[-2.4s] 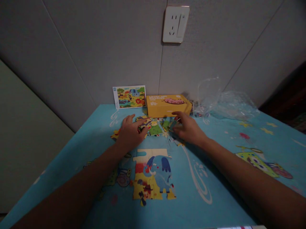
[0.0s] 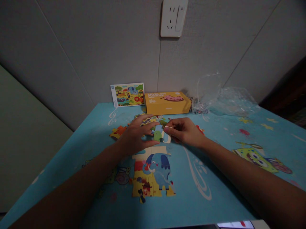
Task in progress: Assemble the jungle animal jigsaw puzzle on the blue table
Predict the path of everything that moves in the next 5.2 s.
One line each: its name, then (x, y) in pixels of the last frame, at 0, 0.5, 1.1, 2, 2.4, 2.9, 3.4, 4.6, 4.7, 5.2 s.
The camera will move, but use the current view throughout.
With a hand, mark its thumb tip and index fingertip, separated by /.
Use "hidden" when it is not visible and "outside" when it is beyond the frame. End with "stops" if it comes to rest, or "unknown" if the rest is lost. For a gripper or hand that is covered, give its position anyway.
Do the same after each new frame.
sky and treetop puzzle piece: (162, 135) (167, 151) (181, 179) (175, 176) (164, 139) (168, 138) (166, 134) (169, 139) (169, 141) (169, 138)
left hand: (157, 142)/(158, 125) (158, 162)/(163, 137) (164, 177)/(168, 176) (168, 175)/(164, 169) (156, 131)/(153, 135) (159, 136)/(158, 131) (157, 133)/(152, 131) (158, 146)/(158, 144) (158, 148)/(158, 148) (158, 150)/(159, 150)
right hand: (163, 129)/(169, 136) (168, 148)/(179, 151) (180, 180)/(197, 172) (177, 172)/(191, 164) (164, 129)/(174, 136) (170, 119)/(170, 132) (168, 128)/(173, 133) (163, 134)/(167, 136) (163, 137)/(167, 139) (163, 133)/(168, 136)

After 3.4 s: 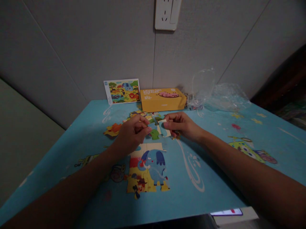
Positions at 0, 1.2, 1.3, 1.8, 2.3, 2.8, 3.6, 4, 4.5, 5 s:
sky and treetop puzzle piece: (161, 130) (164, 136) (164, 137) (164, 134) (174, 151) (174, 153) (172, 152) (173, 152) (174, 154) (165, 151)
assembled elephant puzzle section: (148, 168) (148, 168) (148, 168) (148, 168) (148, 168) (148, 168) (148, 168) (148, 168) (147, 168) (140, 170)
left hand: (152, 130)/(148, 127) (154, 143)/(153, 141) (154, 145)/(154, 144) (153, 147)/(154, 147) (157, 164)/(160, 154) (157, 164)/(161, 153) (160, 162)/(167, 163) (159, 162)/(166, 162) (151, 144)/(153, 149) unknown
right hand: (163, 124)/(168, 129) (158, 131)/(162, 133) (158, 133)/(162, 135) (159, 129)/(164, 133) (165, 147)/(169, 146) (162, 150)/(170, 147) (166, 141)/(177, 139) (170, 150)/(185, 147) (167, 155)/(181, 153) (176, 160)/(187, 154)

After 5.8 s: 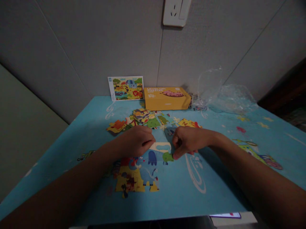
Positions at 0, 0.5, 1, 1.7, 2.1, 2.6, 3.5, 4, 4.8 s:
orange striped puzzle piece: (185, 123) (178, 128) (187, 126) hidden hidden hidden hidden hidden hidden
green tree puzzle piece: (153, 123) (153, 123) (153, 123) (153, 123) (153, 123) (160, 115) (151, 138) (153, 128) (165, 117)
left hand: (153, 141)/(151, 148) (151, 129)/(158, 127) (146, 124)/(152, 123) (141, 122)/(142, 117) (143, 122)/(144, 119) (144, 122)/(145, 119) (143, 119)/(149, 123) (144, 119)/(150, 119) (138, 116)/(142, 111)
right hand: (175, 161)/(185, 156) (166, 128)/(166, 125) (190, 95)/(180, 109) (162, 126)/(163, 126) (158, 130)/(156, 125) (168, 112)/(166, 113) (157, 129)/(157, 127) (157, 129)/(157, 133) (171, 113)/(170, 116)

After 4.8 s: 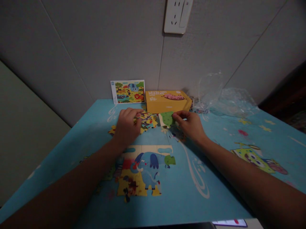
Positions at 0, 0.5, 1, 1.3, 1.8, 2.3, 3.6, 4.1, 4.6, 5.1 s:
purple and yellow puzzle piece: hidden (148, 120) (146, 119) (145, 118) (155, 116) (158, 121) (164, 122) stops
left hand: (140, 118)/(144, 114) (144, 123)/(143, 118) (145, 123)/(142, 117) (142, 118)/(142, 114) (149, 121)/(151, 117) (151, 126)/(153, 118) (144, 124)/(144, 116) (145, 125)/(144, 116) (144, 126)/(144, 115) (145, 127)/(142, 117)
right hand: (173, 116)/(172, 119) (170, 120)/(171, 117) (163, 124)/(163, 124) (164, 125)/(162, 125) (162, 121)/(161, 124) (162, 124)/(168, 131) (169, 120)/(171, 122) (164, 124)/(165, 127) stops

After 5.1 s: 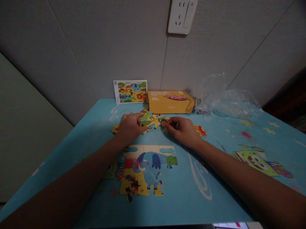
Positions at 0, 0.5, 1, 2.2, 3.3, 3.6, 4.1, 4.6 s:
green and blue puzzle piece: (147, 123) (146, 124) (160, 126) (155, 125) (168, 122) (168, 122) hidden hidden
yellow patterned puzzle piece: hidden hidden hidden hidden hidden (142, 122) (143, 121) (156, 119)
left hand: (147, 127)/(144, 116) (148, 128)/(141, 118) (157, 134)/(158, 118) (150, 122)/(152, 118) (146, 123)/(141, 117) (141, 121)/(142, 120) (141, 120)/(142, 118) (149, 119)/(152, 114)
right hand: (166, 125)/(167, 128) (165, 124)/(166, 128) (164, 124)/(166, 130) (164, 124)/(164, 125) (174, 119)/(178, 117) (174, 120)/(174, 119) (173, 122)/(172, 121) (164, 124)/(164, 118)

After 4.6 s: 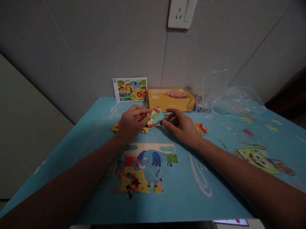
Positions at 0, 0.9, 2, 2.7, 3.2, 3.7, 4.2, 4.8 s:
yellow patterned puzzle piece: (156, 116) (159, 118) (168, 118) (167, 118) (167, 118) (167, 118) (167, 118) hidden
brown, yellow and green puzzle piece: hidden hidden hidden hidden hidden hidden (140, 123) (155, 122)
left hand: (149, 117)/(152, 112) (152, 118)/(151, 112) (148, 124)/(144, 119) (145, 120)/(141, 117) (148, 122)/(139, 118) (151, 132)/(140, 119) (147, 124)/(141, 119) (151, 114)/(150, 114)
right hand: (164, 121)/(165, 116) (167, 121)/(165, 121) (176, 116)/(177, 116) (174, 117)/(176, 116) (173, 118)/(175, 116) (173, 118)/(174, 117) (173, 119)/(173, 118) (161, 126)/(164, 132)

